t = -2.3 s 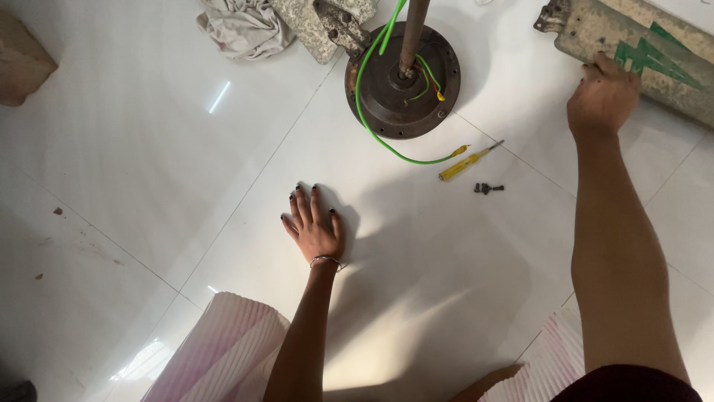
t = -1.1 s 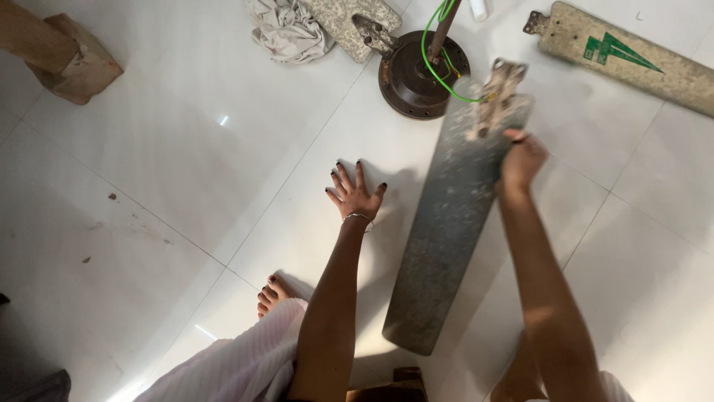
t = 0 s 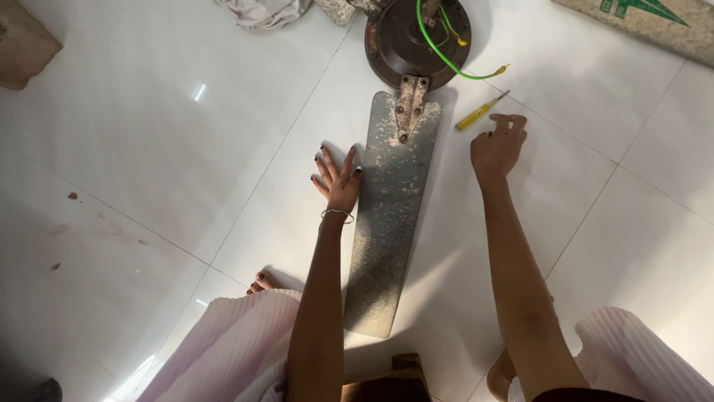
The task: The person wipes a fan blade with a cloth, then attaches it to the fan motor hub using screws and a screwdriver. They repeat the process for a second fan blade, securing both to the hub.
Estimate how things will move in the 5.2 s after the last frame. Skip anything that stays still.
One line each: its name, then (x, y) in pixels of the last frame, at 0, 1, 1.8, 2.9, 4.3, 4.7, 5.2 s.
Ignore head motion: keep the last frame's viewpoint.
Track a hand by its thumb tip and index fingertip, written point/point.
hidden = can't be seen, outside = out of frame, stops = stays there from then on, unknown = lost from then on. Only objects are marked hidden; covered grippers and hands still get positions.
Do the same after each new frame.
small dark screw: hidden hidden (409, 88) (393, 70) stops
left hand: (359, 172)/(354, 148) (386, 114)/(393, 101) (345, 105)/(359, 117) (362, 127)/(366, 140) (364, 129)/(372, 133) stops
right hand: (487, 136)/(487, 123) (488, 120)/(483, 117) (411, 93)/(407, 84) (403, 73)/(391, 62) (393, 76)/(393, 67) (394, 76)/(398, 72) (395, 75)/(396, 67)

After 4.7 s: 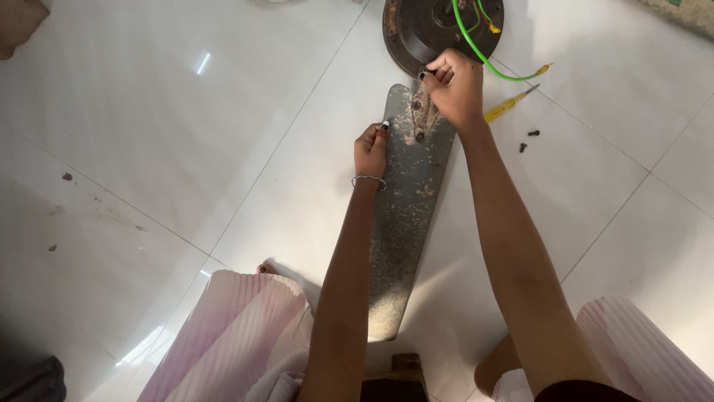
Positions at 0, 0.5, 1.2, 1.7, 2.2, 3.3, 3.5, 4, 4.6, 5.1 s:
grey fan blade with worn paint: (405, 210) (404, 210) (403, 210) (403, 211) (401, 213) (403, 223) (404, 223) (401, 225) (400, 213) (410, 221)
left hand: (384, 127)/(391, 131) (384, 126)/(391, 133) (385, 126)/(389, 129) (383, 128)/(389, 129) (381, 127)/(387, 128) (382, 124)/(386, 128) (382, 127)/(387, 129) (380, 127)/(385, 128) (369, 127)/(373, 125) (391, 119)/(404, 115)
right hand: (424, 73)/(429, 70) (424, 72)/(427, 63) (421, 72)/(431, 63) (423, 72)/(429, 67) (425, 73)/(432, 67) (421, 70)/(428, 66) (420, 71)/(429, 75) (413, 68)/(426, 77) (419, 75)/(421, 66) (399, 152)/(399, 140)

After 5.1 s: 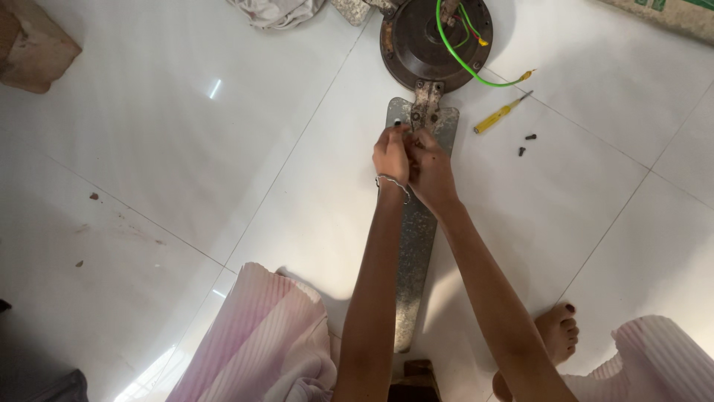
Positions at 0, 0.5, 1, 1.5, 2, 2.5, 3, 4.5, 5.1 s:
small dark screw: (409, 133) (442, 86) (434, 83) (436, 84) (432, 81) (431, 84) (432, 88) (434, 83) (437, 83)
left hand: (390, 128)/(403, 123) (391, 126)/(376, 112) (394, 142)/(400, 150) (394, 141)/(400, 149) (391, 140)/(401, 145) (393, 141)/(401, 147) stops
right hand: (399, 157)/(398, 146) (446, 95)/(438, 82) (443, 85)/(437, 76) (443, 88)/(436, 75) (437, 86)/(434, 79) (436, 89)/(447, 88) (437, 90)/(436, 75) (434, 86)/(442, 83) (440, 86)/(441, 79)

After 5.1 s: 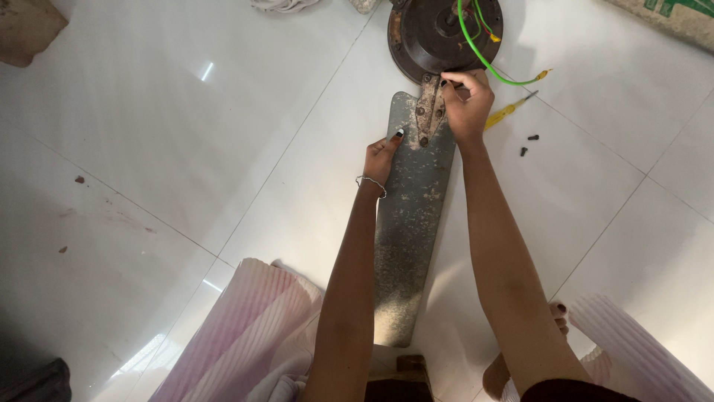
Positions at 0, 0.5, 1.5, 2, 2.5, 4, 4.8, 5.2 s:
grey fan blade with worn paint: (408, 216) (402, 217) (401, 220) (383, 216) (349, 195) outside outside outside
speckled beige fan blade with green logo: (667, 20) (667, 20) (667, 20) (667, 20) (667, 20) (667, 20) outside outside
dark round fan motor hub with rod and green wire: (444, 33) (444, 33) (444, 33) (444, 33) (442, 30) (450, 31) (428, 26) (433, 13)
small dark screw: (427, 79) (427, 79) (427, 79) (427, 79) (409, 74) hidden hidden hidden
small dark screw: (443, 79) (442, 81) (442, 82) (433, 85) (424, 78) hidden hidden hidden
left hand: (397, 137)/(406, 146) (392, 149)/(389, 166) (390, 152)/(388, 167) (378, 148)/(362, 175) (360, 127)/(348, 145) outside (466, 3)/outside outside
right hand: (445, 82)/(447, 75) (445, 85)/(449, 79) (446, 88)/(445, 83) (436, 87)/(438, 85) (426, 80)/(428, 77) (369, 35)/(374, 32) outside (700, 20)/(704, 22)

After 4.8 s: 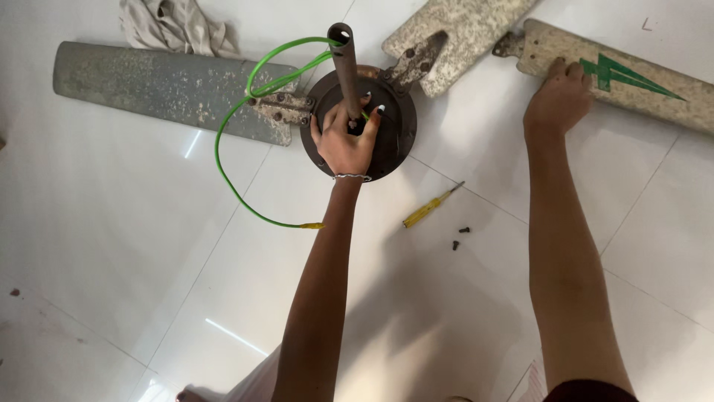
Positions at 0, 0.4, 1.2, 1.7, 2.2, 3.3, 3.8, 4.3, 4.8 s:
grey fan blade with worn paint: (178, 92) (214, 66) (239, 176) (239, 176) (239, 176) hidden hidden hidden hidden
speckled beige fan blade with green logo: (619, 80) (670, 143) (332, 397) (322, 370) (319, 371) (294, 345) stops
dark round fan motor hub with rod and green wire: (358, 124) (364, 109) (376, 118) stops
small dark screw: (464, 230) (464, 230) (464, 230) (475, 229) (485, 228) (350, 175) (343, 177) stops
left hand: (381, 113)/(369, 102) (381, 107)/(378, 99) (327, 183)/(338, 179) (333, 192)/(341, 189) (337, 194)/(343, 179) (337, 185)/(347, 175) stops
right hand: (559, 81)/(563, 72) (621, 114)/(626, 116) (397, 234)/(397, 217) (459, 223)/(468, 221) (493, 230)/(490, 229) (356, 177)/(344, 170) (344, 180)/(338, 172) (346, 180)/(343, 174) (338, 181)/(345, 166)

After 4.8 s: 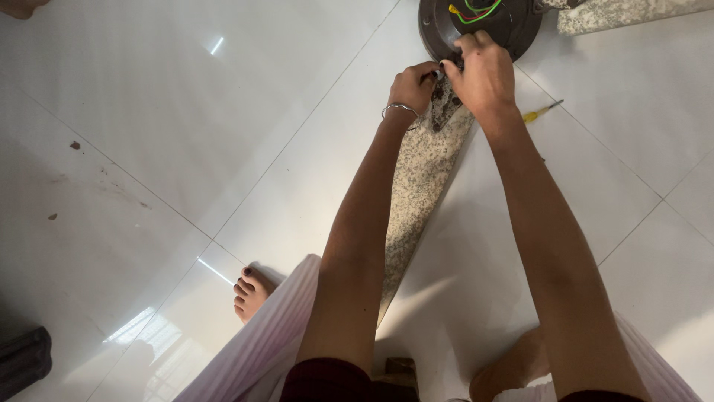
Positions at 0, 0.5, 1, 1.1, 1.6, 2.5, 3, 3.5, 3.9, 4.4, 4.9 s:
right hand: (447, 63)/(460, 47) (458, 62)/(456, 54) (464, 57)/(452, 53) (461, 57)/(451, 55) (455, 58)/(450, 55) (449, 76)/(453, 58) (459, 62)/(453, 64) (465, 59)/(455, 57) (462, 59)/(451, 56) (451, 66)/(453, 59) (447, 65)/(460, 63)

